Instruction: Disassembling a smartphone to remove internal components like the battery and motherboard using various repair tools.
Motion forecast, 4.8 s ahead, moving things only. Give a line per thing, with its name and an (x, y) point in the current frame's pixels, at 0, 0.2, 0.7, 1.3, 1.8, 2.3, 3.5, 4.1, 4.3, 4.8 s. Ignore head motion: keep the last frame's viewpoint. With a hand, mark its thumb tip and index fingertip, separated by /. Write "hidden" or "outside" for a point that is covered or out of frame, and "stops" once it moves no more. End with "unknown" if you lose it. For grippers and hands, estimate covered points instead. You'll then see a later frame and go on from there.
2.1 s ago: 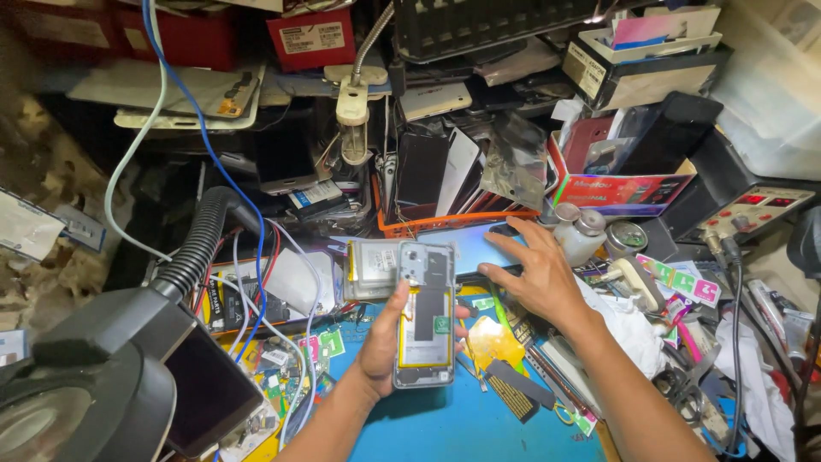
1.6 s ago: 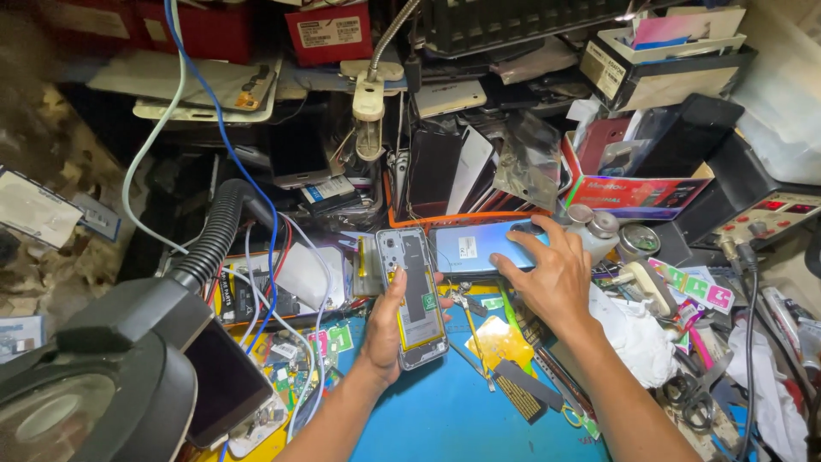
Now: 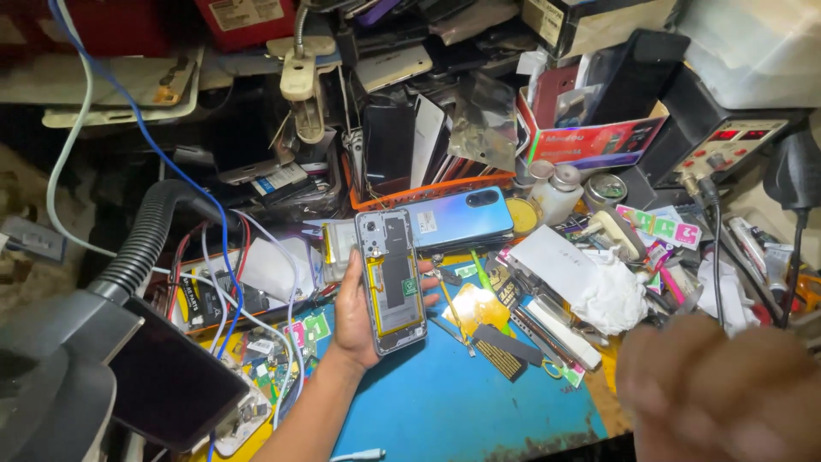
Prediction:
opened smartphone with exposed battery: (391, 280) (387, 274) (383, 277) (357, 263) (354, 257) (328, 251) (382, 284) (390, 291) stops
small precision screwdriver: hidden hidden hidden (532, 326) (530, 324) (462, 322) (479, 328) (487, 316) (463, 342) (451, 343)
flat dark grey strip: (508, 344) (508, 344) (526, 277) (507, 279) stops
left hand: (354, 249)/(415, 247) (352, 246)/(410, 244) (343, 248)/(407, 246) (311, 240)/(380, 224) (308, 233)/(374, 220) (284, 229)/(352, 219) (346, 247)/(417, 262) (360, 250)/(425, 264) (366, 253)/(427, 266) (369, 252)/(427, 267)
right hand: (669, 411)/(673, 379) (523, 341)/(520, 322) (531, 300)/(534, 276) (535, 340)/(529, 315) (540, 331)/(528, 313) (459, 328)/(454, 306) (449, 333)/(449, 310) (467, 315)/(465, 289) (443, 334)/(432, 298) (399, 334)/(383, 298)

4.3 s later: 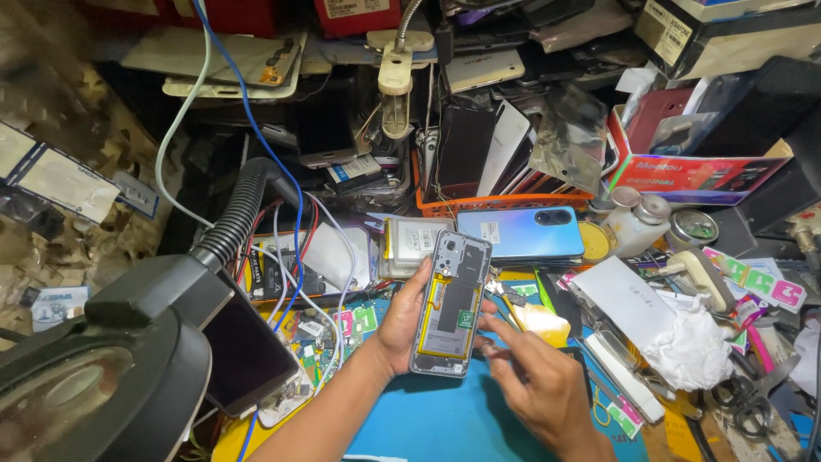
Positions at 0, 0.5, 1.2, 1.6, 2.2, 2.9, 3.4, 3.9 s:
opened smartphone with exposed battery: (450, 304) (450, 304) (450, 303) (433, 290) (429, 288) (446, 318) (458, 365) (468, 397)
small precision screwdriver: (516, 368) (504, 367) (486, 365) (522, 369) (523, 389) (524, 426) (526, 461) (620, 419)
left hand: (428, 259)/(489, 283) (431, 259)/(487, 283) (426, 256)/(491, 294) (426, 258)/(473, 271) (432, 274)/(470, 288) (455, 310)/(466, 297) (474, 360)/(487, 332) (485, 421)/(493, 354)
right hand: (494, 355)/(489, 317) (449, 347)/(439, 308) (459, 358)/(453, 325) (497, 370)/(501, 344) (513, 388)/(502, 357) unknown

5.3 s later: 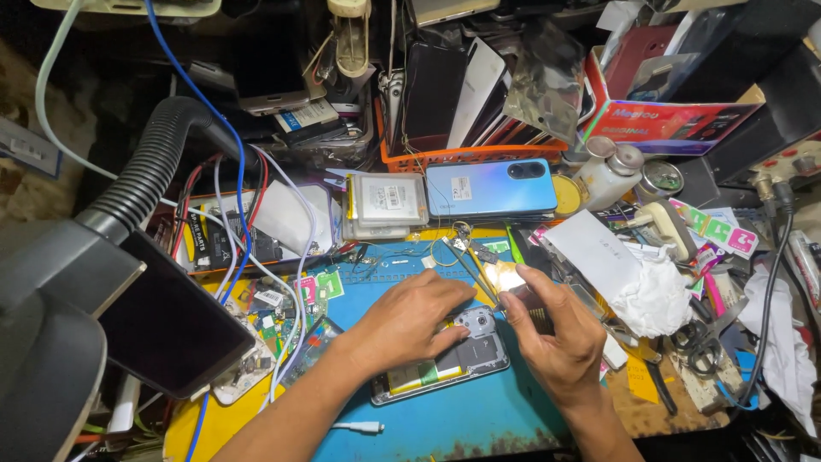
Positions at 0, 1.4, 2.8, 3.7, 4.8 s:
small precision screwdriver: (526, 309) (519, 297) (514, 299) (508, 296) (494, 306)
left hand: (467, 333)/(474, 296) (451, 311)/(452, 298) (446, 304)/(454, 297) (452, 307)/(448, 310) (468, 332)/(453, 299)
right hand: (506, 299)/(525, 271) (511, 301)/(523, 269) (507, 303)/(531, 266) (509, 303)/(541, 269) (487, 310)/(490, 282)

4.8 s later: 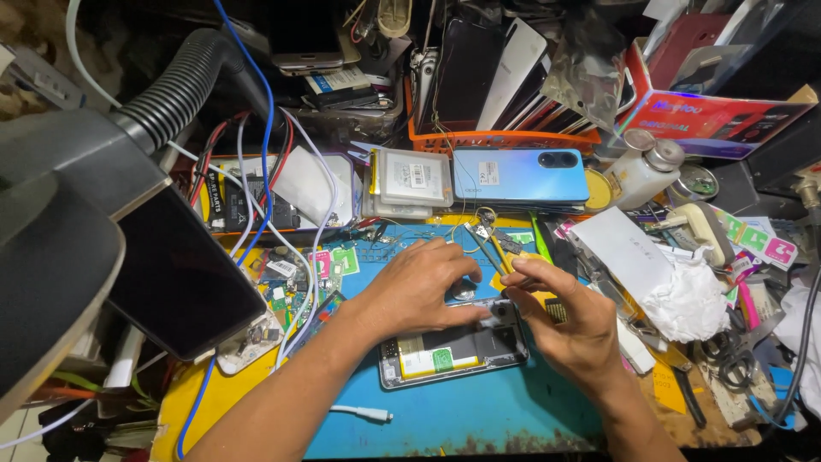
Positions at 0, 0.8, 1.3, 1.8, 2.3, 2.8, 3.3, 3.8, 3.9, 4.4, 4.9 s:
left hand: (487, 320)/(472, 286) (495, 349)/(473, 302) (462, 290)/(472, 284) (468, 289)/(474, 283) (470, 290)/(476, 282) (473, 296)/(482, 284) (471, 293)/(464, 295) (471, 294)/(463, 284) (469, 293)/(463, 281) (466, 285)/(465, 284) (472, 291)/(473, 274)
right hand: (510, 296)/(518, 263) (519, 284)/(525, 238) (514, 282)/(528, 249) (523, 286)/(532, 244) (514, 281)/(529, 246) (523, 279)/(541, 244) (532, 280)/(557, 241) (513, 284)/(529, 253) (508, 286)/(527, 257) (511, 285)/(525, 253) (506, 292)/(515, 253)

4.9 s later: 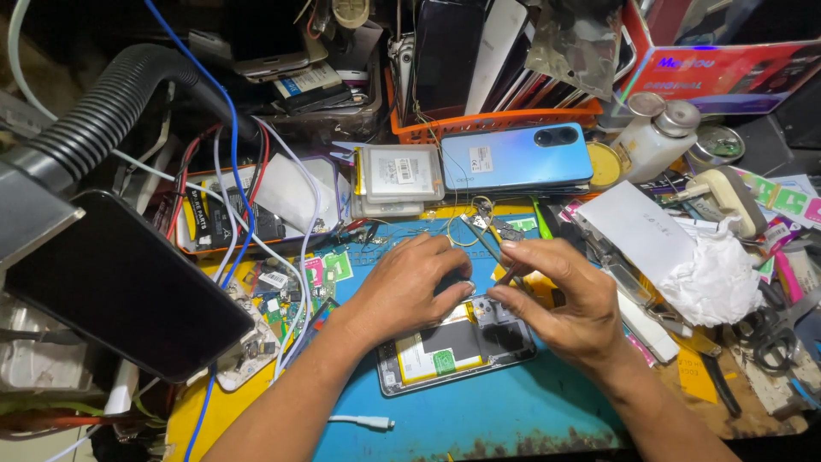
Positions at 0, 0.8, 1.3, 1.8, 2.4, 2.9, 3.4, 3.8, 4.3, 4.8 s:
opened smartphone with exposed battery: (455, 345) (455, 344) (454, 342) (454, 341) (437, 342) (446, 343) (454, 344) (453, 347) stops
small precision screwdriver: (505, 280) (511, 275) (503, 278) (502, 280) (508, 285) (511, 274) (513, 272) (506, 287) (503, 286) (726, 152)
left hand: (467, 287)/(468, 268) (461, 289)/(470, 270) (466, 288)/(453, 271) (467, 284)/(461, 275) (472, 305)/(475, 289) (478, 309)/(480, 290) (465, 284)/(467, 285) (475, 301)/(477, 294) (480, 306)/(481, 295) (485, 305)/(483, 295)
right hand: (499, 287)/(502, 246) (510, 279)/(511, 236) (505, 284)/(509, 246) (513, 277)/(520, 235) (511, 290)/(510, 231) (515, 274)/(524, 223) (527, 270)/(558, 226) (518, 280)/(532, 239) (515, 278)/(529, 238) (712, 163)/(736, 97)

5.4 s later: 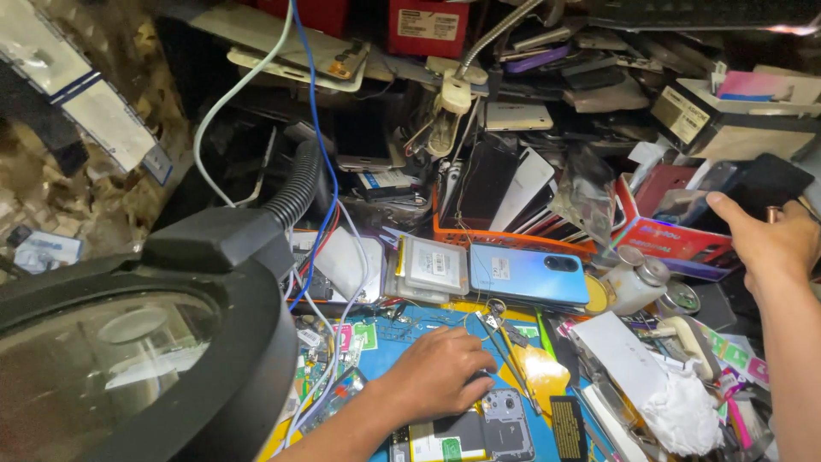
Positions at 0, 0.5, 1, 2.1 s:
dark blue smartphone: (759, 190) (737, 196) (657, 323) (546, 428)
left hand: (491, 384)/(491, 372) (489, 378)/(482, 375) (515, 440)/(531, 315) (526, 419)/(523, 325)
right hand: (712, 193)/(760, 206) (754, 180)/(754, 189) (644, 353)/(676, 277) outside/(367, 451)

